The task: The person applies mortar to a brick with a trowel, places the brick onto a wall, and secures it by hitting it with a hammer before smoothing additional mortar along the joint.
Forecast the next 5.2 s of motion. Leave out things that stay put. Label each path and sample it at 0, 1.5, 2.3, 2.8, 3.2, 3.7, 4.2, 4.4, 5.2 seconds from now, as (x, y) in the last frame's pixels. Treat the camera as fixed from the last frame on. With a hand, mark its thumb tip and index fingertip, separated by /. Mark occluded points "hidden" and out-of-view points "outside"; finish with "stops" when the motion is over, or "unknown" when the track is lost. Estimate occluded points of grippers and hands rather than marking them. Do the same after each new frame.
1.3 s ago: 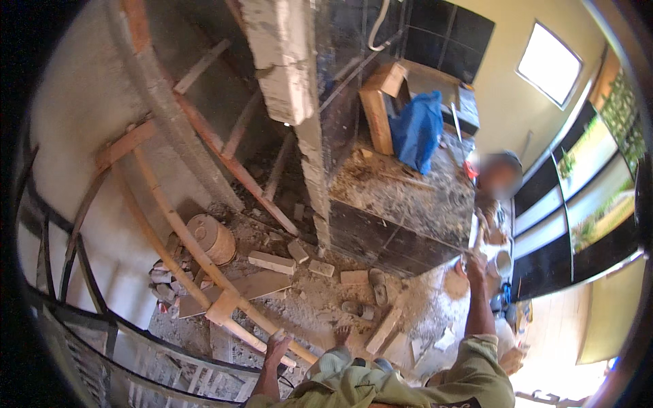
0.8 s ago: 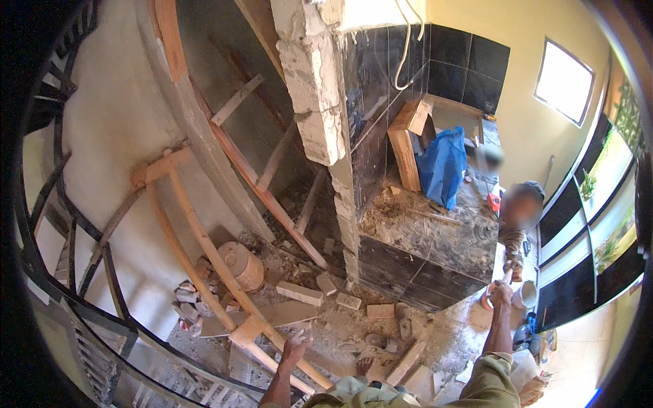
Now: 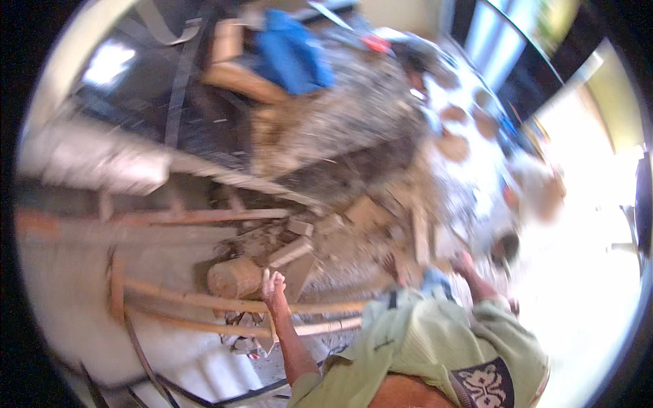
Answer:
mortar trowel with wooden handle: hidden (492, 265) (456, 240) (351, 172) (182, 144) (170, 143) (174, 178) (194, 150) (203, 131)
left hand: (283, 276)/(272, 270) (399, 332)/(380, 331) (292, 286)/(274, 280) (158, 194)/(136, 188) (148, 180)/(127, 171) (154, 183)/(129, 169) stops
right hand: (452, 259)/(453, 260) (493, 279)/(497, 273) (504, 267)/(507, 258) (372, 232)/(373, 212) (225, 198)/(230, 169) (211, 194)/(212, 167) (218, 232)/(226, 212) (233, 207)/(240, 182) (238, 175)/(232, 147)

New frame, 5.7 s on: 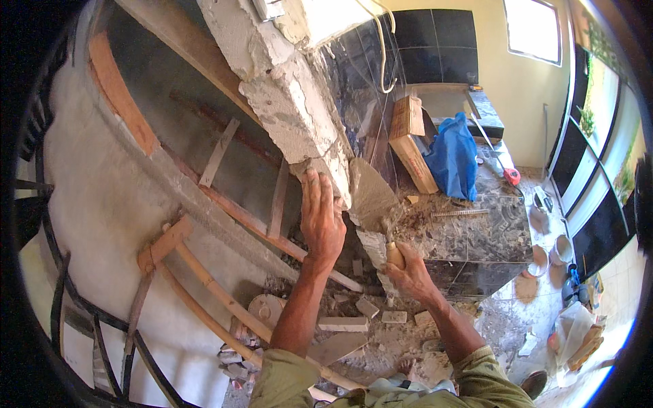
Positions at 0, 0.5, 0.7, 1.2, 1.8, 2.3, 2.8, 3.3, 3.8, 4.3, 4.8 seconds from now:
mortar trowel with wooden handle: (375, 204) (384, 160) (379, 170) (382, 220) (371, 227) (406, 227) (495, 298) (539, 381) (549, 397) (530, 361) (415, 258)
left hand: (340, 200)/(326, 173) (340, 200)/(326, 173) (341, 199)/(327, 173) (340, 198)/(324, 173) (339, 197)/(322, 172) (340, 199)/(327, 172) (336, 191)/(320, 167) (293, 185)/(272, 162) unknown
right hand: (389, 265)/(393, 247) (399, 226)/(405, 202) (395, 235)/(400, 210) (396, 276)/(395, 263) (392, 277)/(385, 273) (417, 284)/(412, 270) (479, 334)/(478, 326) (512, 396)/(515, 397) (524, 402)/(528, 406) (503, 376)/(509, 374) (419, 296)/(428, 285)

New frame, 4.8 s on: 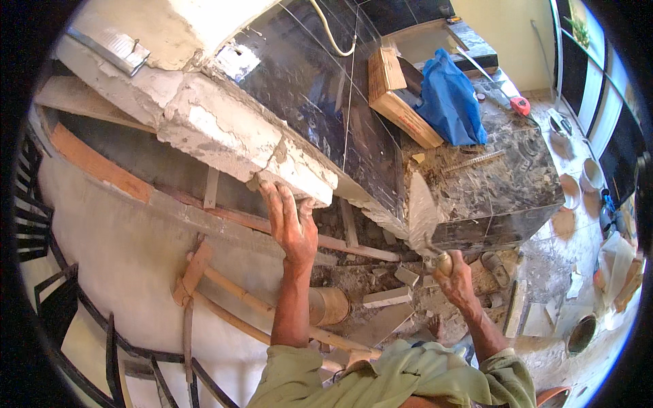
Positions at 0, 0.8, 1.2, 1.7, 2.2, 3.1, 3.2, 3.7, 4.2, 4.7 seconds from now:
mortar trowel with wooden handle: (424, 222) (334, 214) (320, 240) (323, 212) (306, 216) (319, 187) (318, 189) (296, 222) (326, 181) (305, 202)
left hand: (309, 200)/(285, 183) (298, 220)/(276, 203) (304, 207)/(283, 191) (298, 209)/(275, 193) (302, 212)/(278, 193) (306, 208)/(284, 191) (307, 208)/(285, 191) (305, 217)/(291, 206) (303, 201)/(288, 186) (303, 211)/(280, 195)
right hand: (440, 266)/(448, 250) (374, 231)/(377, 215) (369, 219)/(376, 205) (368, 218)/(376, 202) (365, 218)/(373, 204) (373, 207)/(379, 194) (375, 207)/(381, 193) (357, 221)/(366, 205) (377, 199)/(384, 187) (369, 214)/(379, 201)

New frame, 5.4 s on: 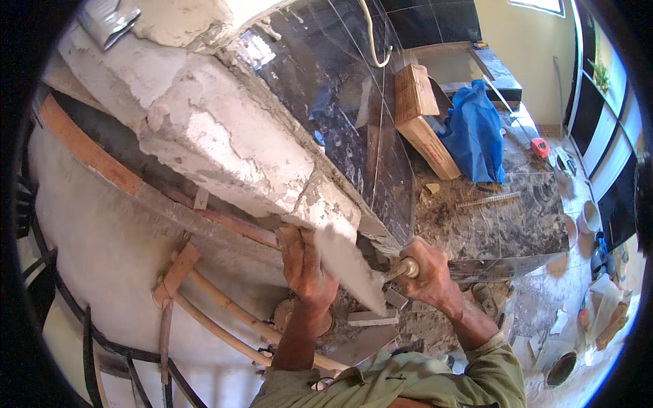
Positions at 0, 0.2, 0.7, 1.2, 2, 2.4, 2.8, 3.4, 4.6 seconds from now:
mortar trowel with wooden handle: (359, 270) (354, 241) (319, 294) (358, 235) (376, 223) (387, 216) (388, 216) (406, 229) (378, 183)
left hand: (329, 245)/(309, 225) (332, 247)/(311, 228) (330, 249)/(313, 230) (330, 245)/(310, 223) (332, 244)/(313, 226) (339, 240)/(320, 222) (333, 237)/(323, 218) (333, 240)/(325, 221) (335, 237)/(328, 216)
right hand: (398, 265)/(406, 259) (404, 260)/(413, 252) (389, 275)/(399, 259) (402, 247)/(411, 241) (412, 245)/(422, 241) (408, 239)/(423, 239) (413, 241)/(424, 240) (415, 244)/(422, 237) (406, 223)/(418, 215)

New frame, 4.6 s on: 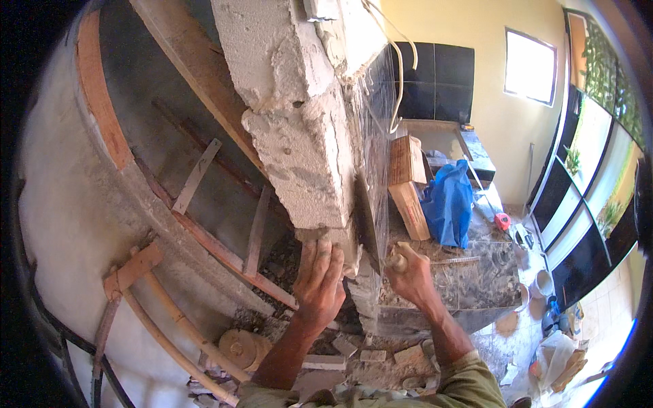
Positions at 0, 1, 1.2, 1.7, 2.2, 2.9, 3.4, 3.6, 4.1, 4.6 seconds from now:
mortar trowel with wooden handle: (372, 230) (496, 231) (489, 223) (465, 229) (450, 276) (400, 231) (439, 195) (391, 251) (406, 229) (492, 233)
left hand: (333, 267)/(339, 246) (333, 268)/(337, 248) (328, 268)/(336, 248) (332, 270)/(336, 245) (354, 274)/(340, 247) (349, 328)/(337, 308) (329, 337)/(318, 322) (338, 337)/(328, 322) (337, 341)/(328, 325) (316, 358)/(306, 345)
right hand: (391, 265)/(401, 260) (419, 208)/(421, 211) (408, 203)/(410, 206) (424, 267)/(427, 269) (444, 339)/(456, 333) (441, 294)/(456, 292) (475, 287)/(493, 285) (427, 314)/(439, 313) (440, 305)/(458, 299) (497, 300)/(511, 296)

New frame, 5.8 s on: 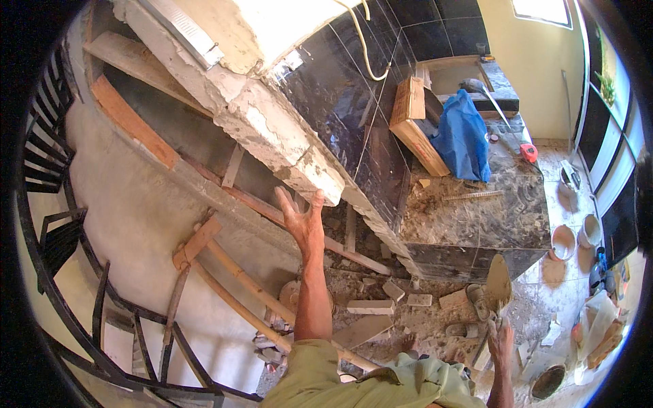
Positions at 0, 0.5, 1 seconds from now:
mortar trowel with wooden handle: (498, 293) (474, 290) (475, 292)
right hand: (493, 324)/(500, 320) (470, 321)/(478, 324) (469, 327)/(477, 330)

